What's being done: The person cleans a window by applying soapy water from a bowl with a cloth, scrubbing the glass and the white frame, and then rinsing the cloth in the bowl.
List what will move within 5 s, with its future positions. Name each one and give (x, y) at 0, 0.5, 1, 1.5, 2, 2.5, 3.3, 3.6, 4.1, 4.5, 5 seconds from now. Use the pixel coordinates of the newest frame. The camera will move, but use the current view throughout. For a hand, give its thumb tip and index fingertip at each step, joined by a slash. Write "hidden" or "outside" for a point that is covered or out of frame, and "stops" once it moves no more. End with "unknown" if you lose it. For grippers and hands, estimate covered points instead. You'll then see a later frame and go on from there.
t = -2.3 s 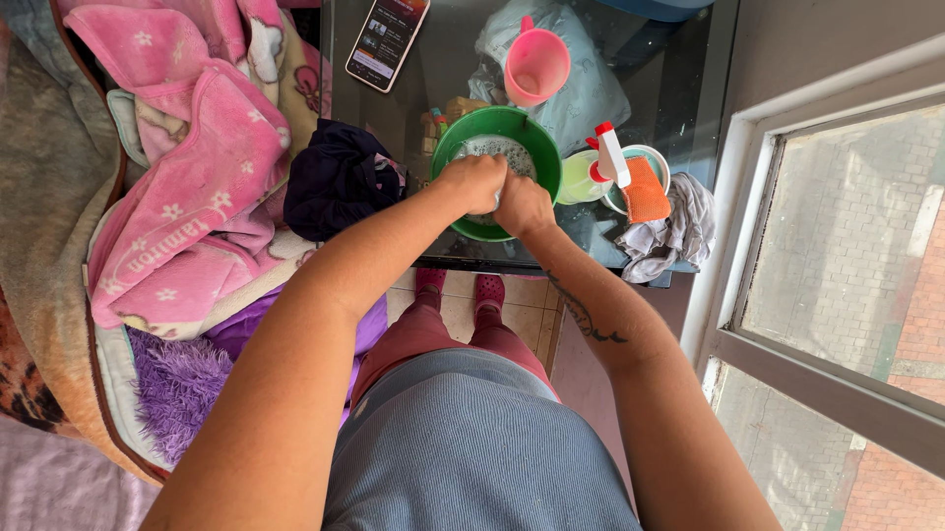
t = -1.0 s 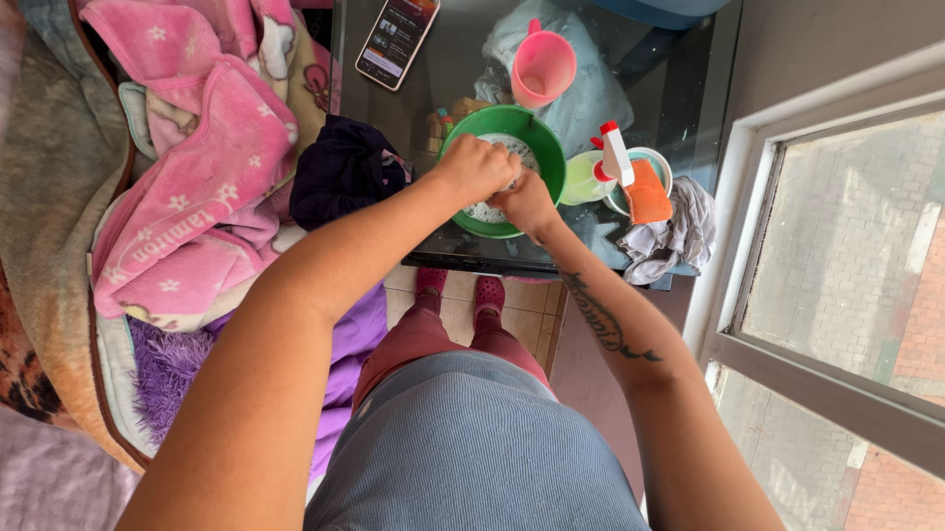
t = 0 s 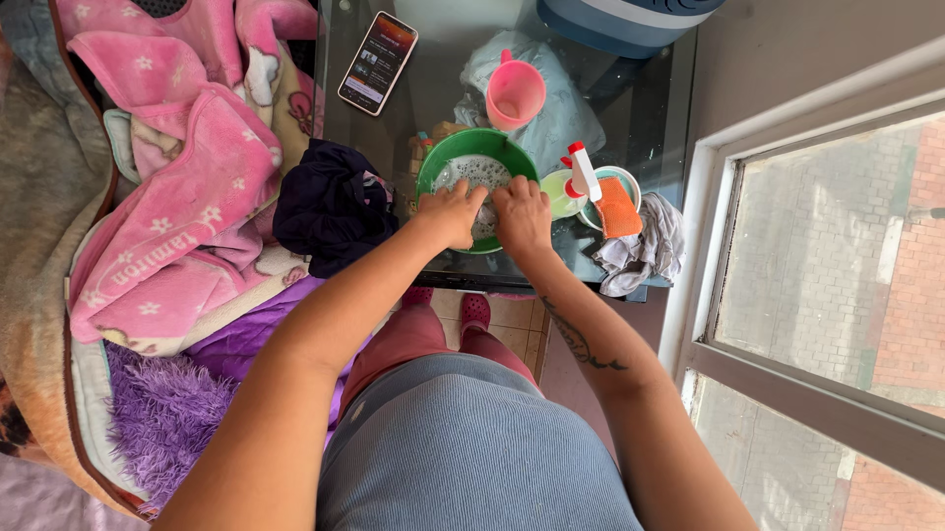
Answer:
frayed grey cloth: (486, 215) (541, 227) outside outside outside outside outside outside outside outside outside
left hand: (461, 241)/(479, 195) (536, 227)/(541, 201) outside outside outside outside outside outside outside outside outside
right hand: (507, 215)/(500, 200) (516, 233)/(547, 223) outside outside outside outside outside outside outside outside outside

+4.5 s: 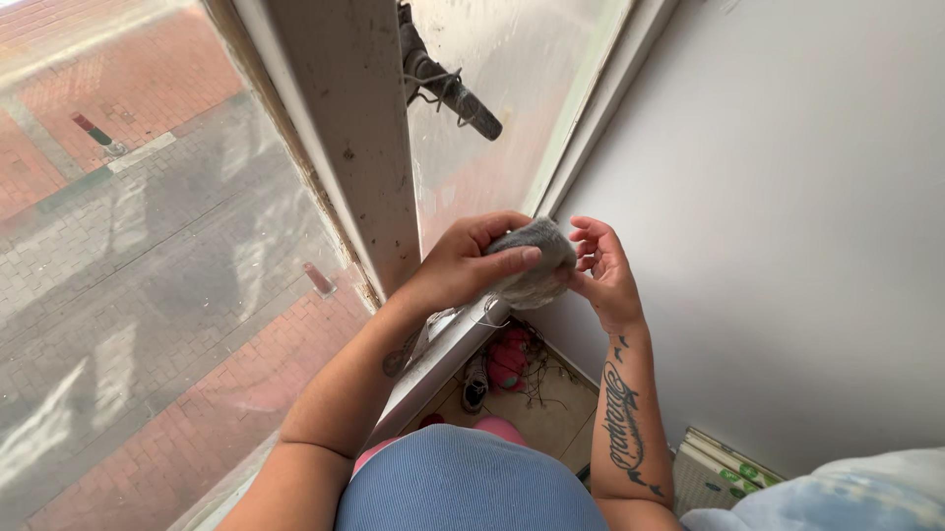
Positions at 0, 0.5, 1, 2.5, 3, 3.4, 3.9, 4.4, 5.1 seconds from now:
frayed grey cloth: (536, 258) (597, 162) (594, 180) outside outside outside outside outside outside
left hand: (536, 255)/(548, 239) (561, 189)/(521, 139) (563, 163)/(545, 167) (554, 34)/(552, 12) (557, 105)/(566, 72) (525, 83)/(518, 53) outside outside outside
right hand: (554, 271)/(571, 217) (594, 194)/(581, 111) (648, 162)/(602, 141) outside outside outside (432, 19)/outside outside outside

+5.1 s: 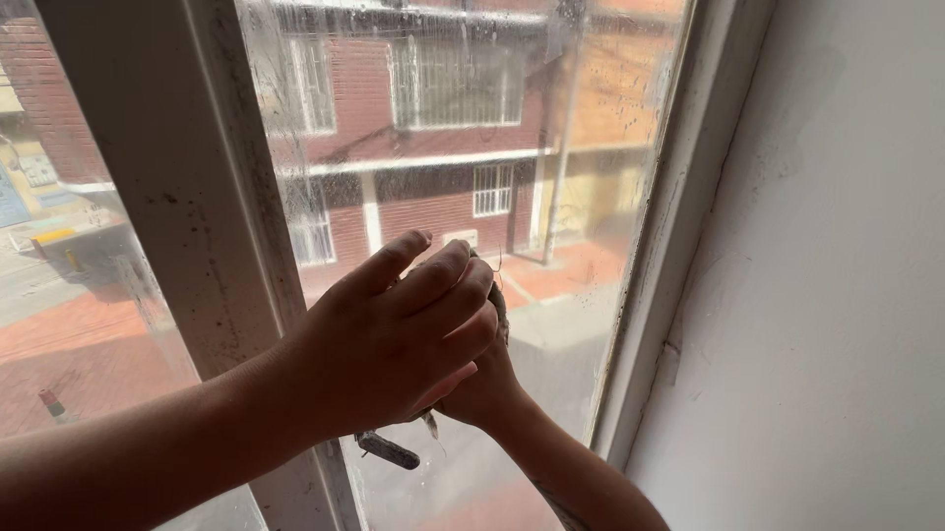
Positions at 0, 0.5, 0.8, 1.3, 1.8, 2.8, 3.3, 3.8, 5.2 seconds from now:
frayed grey cloth: (498, 310) (512, 164) (579, 346) (634, 189) (573, 369) (422, 132) (469, 68) (471, 191) (613, 164)
left hand: (467, 358)/(483, 314) (517, 346)/(542, 313) (522, 349)/(529, 334) (562, 328)/(592, 295) (510, 347)/(528, 324) (498, 323)/(526, 244) (410, 341)/(421, 244) (383, 373)/(373, 292) (543, 374)/(580, 289)
right hand: (400, 352)/(414, 294) (474, 220)/(503, 155) (552, 361)/(583, 320) (579, 250)/(624, 201) (568, 368)/(600, 325) (414, 193)/(398, 137) (419, 123)/(484, 41) (442, 228)/(455, 159) (586, 205)/(616, 155)

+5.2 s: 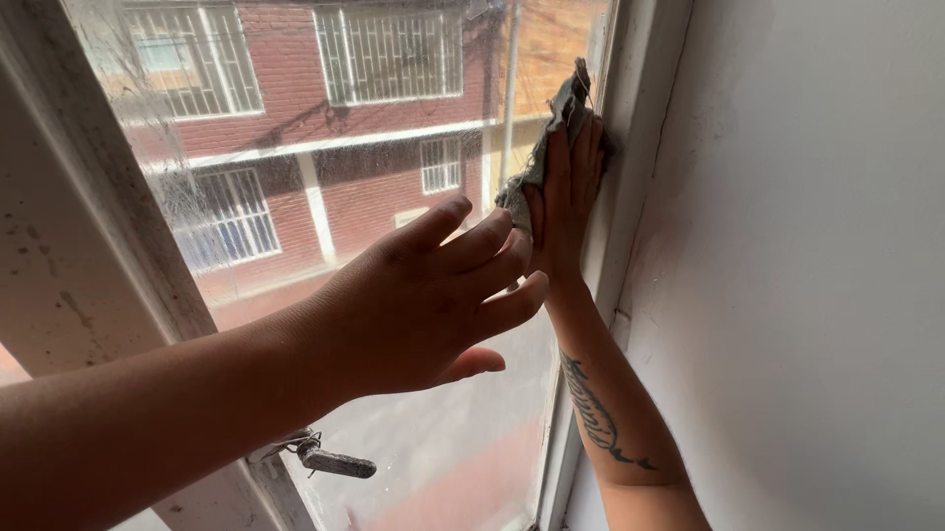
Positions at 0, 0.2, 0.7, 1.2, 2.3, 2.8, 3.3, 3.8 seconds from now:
frayed grey cloth: (555, 133) (541, 110) (559, 176) (531, 354) (328, 82) (414, 293) (535, 180) (611, 34)
left hand: (503, 364)/(534, 272) (531, 336)/(567, 253) (522, 314)/(551, 264) (472, 343)/(496, 305) (357, 435)/(304, 393) (371, 399)/(342, 352) (489, 310)/(507, 275) (562, 223)/(588, 186)
right hand: (531, 178)/(557, 122) (503, 194)/(522, 133) (534, 234)/(559, 192) (530, 357)/(551, 321) (318, 137)/(301, 47) (404, 314)/(390, 295) (489, 240)/(509, 202) (617, 3)/outside

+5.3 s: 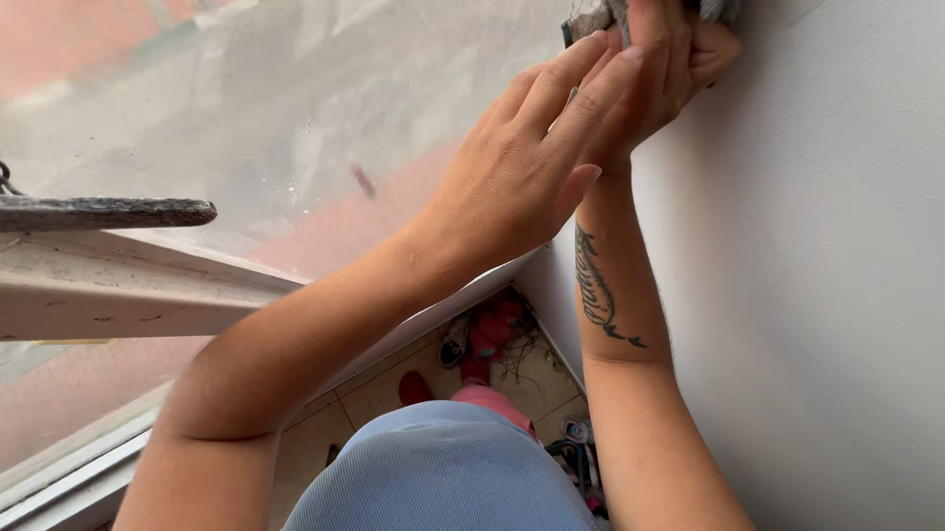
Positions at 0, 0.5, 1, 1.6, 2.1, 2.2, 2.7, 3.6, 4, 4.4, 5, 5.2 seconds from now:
frayed grey cloth: (628, 22) (597, 97) (559, 189) (534, 236) (517, 240) (511, 240) (469, 266) (376, 300) (337, 287) (271, 278) (190, 222) hidden
left hand: (586, 179)/(623, 62) (563, 180)/(587, 114) (535, 233)/(560, 186) (528, 270)/(535, 232) (465, 305)/(472, 271) (457, 314)/(460, 276) (430, 335)/(435, 294) (349, 353)/(344, 334) (344, 346)/(335, 327) (316, 357)/(297, 345) (213, 464)/(170, 505) (18, 437)/outside
right hand: (609, 7)/outside (558, 125)/(599, 104) (514, 223)/(518, 206) (506, 238)/(518, 231) (509, 250)/(520, 237) (500, 255)/(508, 241) (457, 283)/(460, 271) (363, 324)/(362, 319) (321, 333)/(322, 325) (262, 317)/(263, 296) (133, 260)/(137, 201) unknown

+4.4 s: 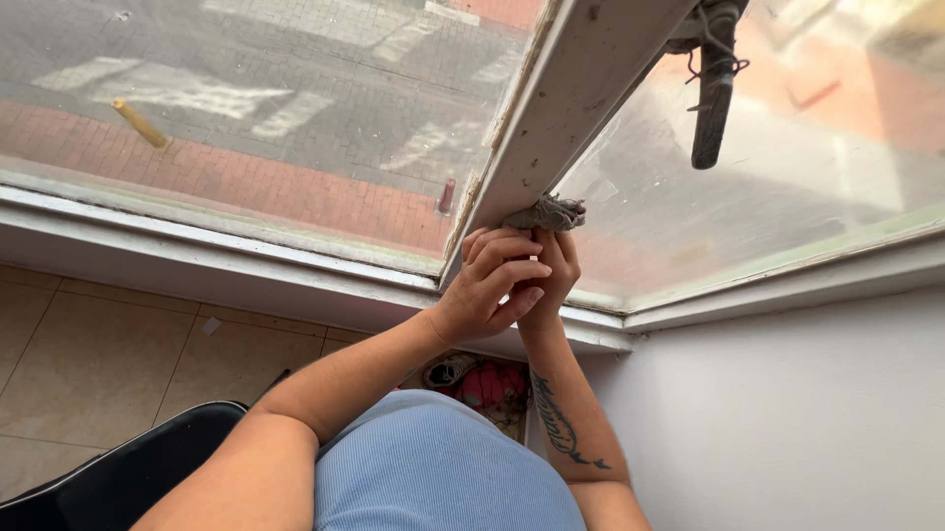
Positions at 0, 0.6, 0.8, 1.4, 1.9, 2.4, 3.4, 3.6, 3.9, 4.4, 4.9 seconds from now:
frayed grey cloth: (546, 215) (831, 178) hidden hidden outside outside hidden hidden outside hidden outside
left hand: (540, 290)/(545, 272) (632, 303)/(647, 305) (717, 210)/(769, 182) outside unknown
right hand: (516, 235)/(524, 222) (767, 169)/(800, 146) unknown

